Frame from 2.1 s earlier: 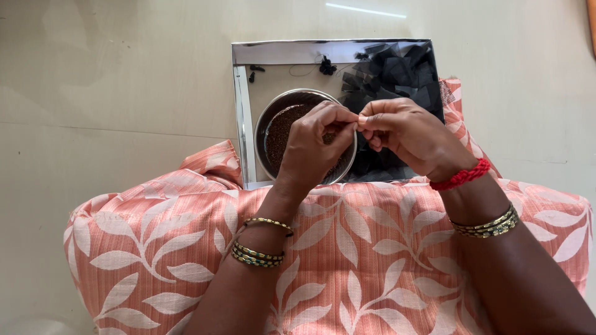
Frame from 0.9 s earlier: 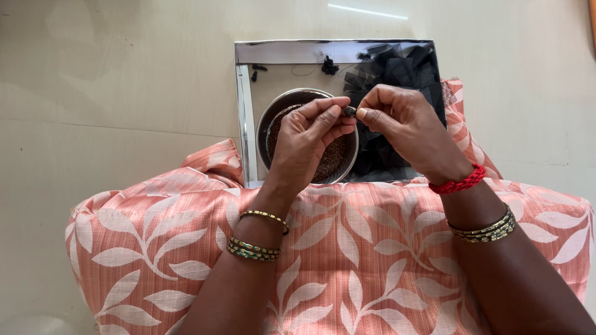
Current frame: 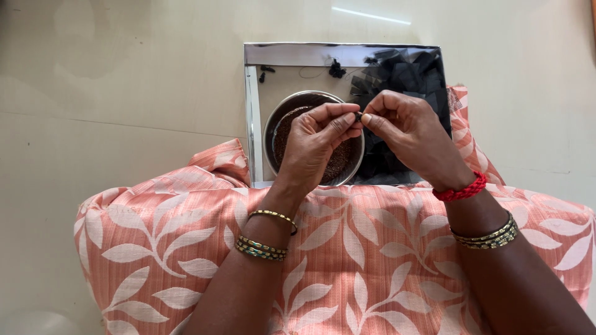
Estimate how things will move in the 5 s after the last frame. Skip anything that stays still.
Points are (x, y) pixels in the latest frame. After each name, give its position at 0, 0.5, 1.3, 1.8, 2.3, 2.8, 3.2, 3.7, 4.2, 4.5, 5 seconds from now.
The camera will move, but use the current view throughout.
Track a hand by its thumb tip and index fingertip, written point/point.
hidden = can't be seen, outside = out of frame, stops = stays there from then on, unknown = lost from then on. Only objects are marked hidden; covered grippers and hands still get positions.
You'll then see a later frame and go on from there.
small black mesh bundle: (359, 116) (302, 87) (279, 84) stops
bunch of black mesh bundles: (336, 70) (336, 70) (336, 70) (336, 70) (336, 70) (336, 70) (329, 69) (324, 74) (339, 65) (341, 63) (345, 62)
left hand: (347, 115)/(357, 108) (223, 76)/(227, 68) (223, 75)/(229, 64) (241, 80)/(249, 73) (279, 91)/(289, 86) (282, 91)/(292, 87) (283, 88)/(295, 87) (297, 74)/(300, 70) (319, 60)/(330, 55) (316, 57)/(329, 52) (317, 55)/(331, 52)
right hand: (364, 117)/(365, 123) (310, 83)/(314, 84) (362, 101)/(361, 100) (382, 137)/(382, 125) (392, 114)/(385, 103) (337, 73)/(340, 59) (338, 68)/(341, 61) (345, 64)/(335, 66) (362, 48)/(345, 55) (364, 44)/(350, 53) (366, 42)/(351, 51)

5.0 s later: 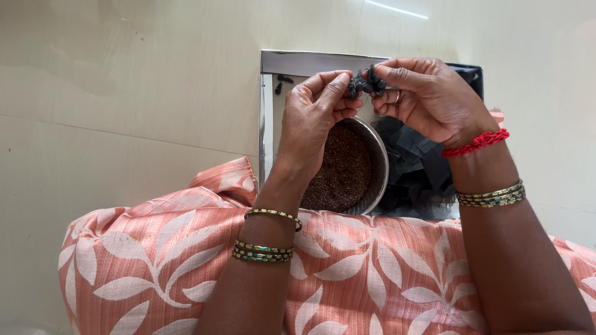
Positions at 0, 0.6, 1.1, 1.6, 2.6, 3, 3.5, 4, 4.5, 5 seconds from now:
bunch of black mesh bundles: (366, 84) (377, 72) (347, 100) stops
black mesh fabric piece: hidden hidden hidden hidden (341, 146) (341, 141) (338, 145) (354, 155) stops
left hand: (342, 77)/(353, 75) (333, 73)/(333, 62) (302, 73)/(308, 68) (317, 113)/(322, 108) (336, 141)/(336, 138) (326, 135)/(330, 132) (325, 143)/(330, 140) (349, 148)/(356, 150) stops
right hand: (386, 67)/(372, 74) (386, 60)/(375, 62) (407, 57)/(402, 56) (407, 155)/(408, 135) (356, 160)/(348, 146) (361, 173)/(362, 173) (362, 165)/(361, 162) (360, 159)/(362, 153) (361, 157)/(359, 152) (364, 155)/(360, 150)

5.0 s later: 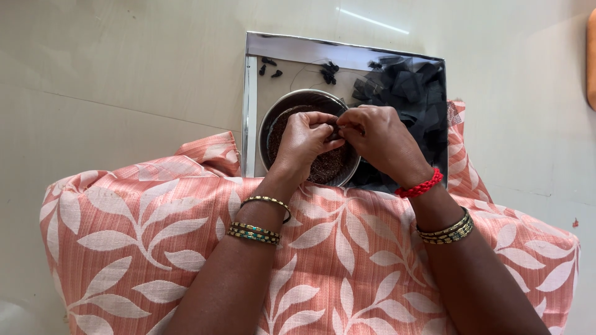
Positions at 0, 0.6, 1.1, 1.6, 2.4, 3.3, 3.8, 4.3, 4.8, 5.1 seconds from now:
black mesh fabric piece: (336, 128) (340, 120) (339, 120) (332, 115) (336, 120) (342, 121) (339, 121) stops
left hand: (333, 126)/(341, 124) (334, 123)/(340, 120) (332, 123)/(336, 119) (321, 112)/(326, 107) (330, 120)/(334, 116) (337, 122)/(338, 115) (331, 121)/(335, 118) stops
right hand: (345, 129)/(341, 123) (351, 125)/(351, 113) (348, 124)/(345, 118) (332, 152)/(333, 149) (340, 121)/(340, 116) (351, 115)/(347, 114) (348, 115)/(344, 115) (346, 118)/(343, 119) (346, 117)/(342, 115) (343, 124)/(340, 118)

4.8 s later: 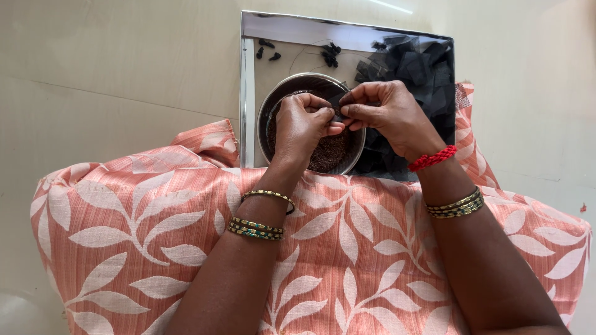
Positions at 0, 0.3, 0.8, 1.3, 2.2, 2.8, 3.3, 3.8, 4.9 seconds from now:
black mesh fabric piece: (337, 108) (336, 107) (336, 107) (336, 112) (334, 110) (352, 101) (356, 102) (355, 99) (361, 97)
left hand: (332, 107)/(333, 108) (331, 108)/(333, 106) (328, 109)/(330, 109) (329, 114)/(332, 113) (330, 95)/(339, 115) (345, 97)/(350, 94) (347, 96)/(351, 96) (341, 92)/(347, 92) (353, 95)/(359, 93)
right hand: (346, 106)/(341, 105) (342, 114)/(339, 108) (344, 106)/(340, 106) (343, 112)/(336, 109) (338, 118)/(341, 106) (361, 102)/(354, 99) (361, 99)/(352, 93) (351, 117)/(350, 93) (367, 95)/(362, 91)

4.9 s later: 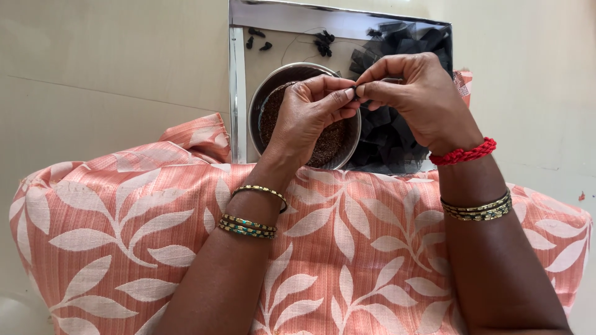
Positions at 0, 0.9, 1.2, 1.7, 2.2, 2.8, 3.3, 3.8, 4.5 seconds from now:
black mesh fabric piece: (357, 91) (357, 89) (358, 95) (365, 100) (360, 90) (356, 87) (375, 96) (359, 88) (376, 102)
left hand: (348, 89)/(354, 87) (345, 86)/(350, 87) (350, 91)/(355, 91) (357, 93)/(361, 90) (357, 95)/(357, 89) (343, 83)/(349, 86) (371, 97)/(372, 93) (346, 84)/(350, 88) (370, 106)/(368, 103)
right hand: (363, 89)/(357, 85) (356, 99)/(346, 80) (360, 97)/(357, 87) (365, 85)/(361, 90) (366, 82)/(362, 81) (362, 96)/(354, 75) (381, 83)/(380, 98) (362, 104)/(358, 71) (380, 92)/(372, 112)

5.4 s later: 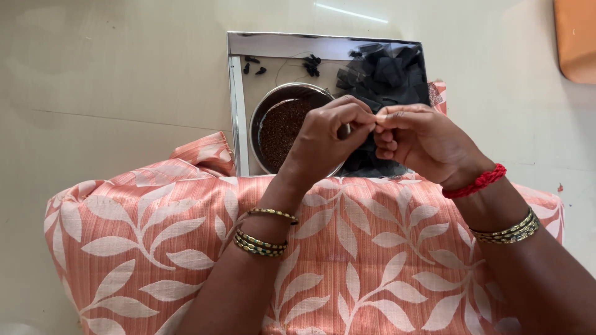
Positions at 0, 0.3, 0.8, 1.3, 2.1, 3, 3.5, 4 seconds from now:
black mesh fabric piece: (375, 123) (363, 115) (368, 129) (373, 129) (369, 121) stops
left hand: (373, 126)/(372, 121) (357, 118)/(355, 117) (360, 123)/(363, 126) (375, 134)/(373, 120) (369, 128)/(366, 121) (360, 119)/(369, 113) (352, 112)/(365, 108) (361, 117)/(370, 115)
right hand: (384, 113)/(386, 126) (374, 120)/(363, 125) (371, 137)/(370, 122) (384, 122)/(382, 136) (376, 125)/(375, 124) (377, 123)/(381, 122) stops

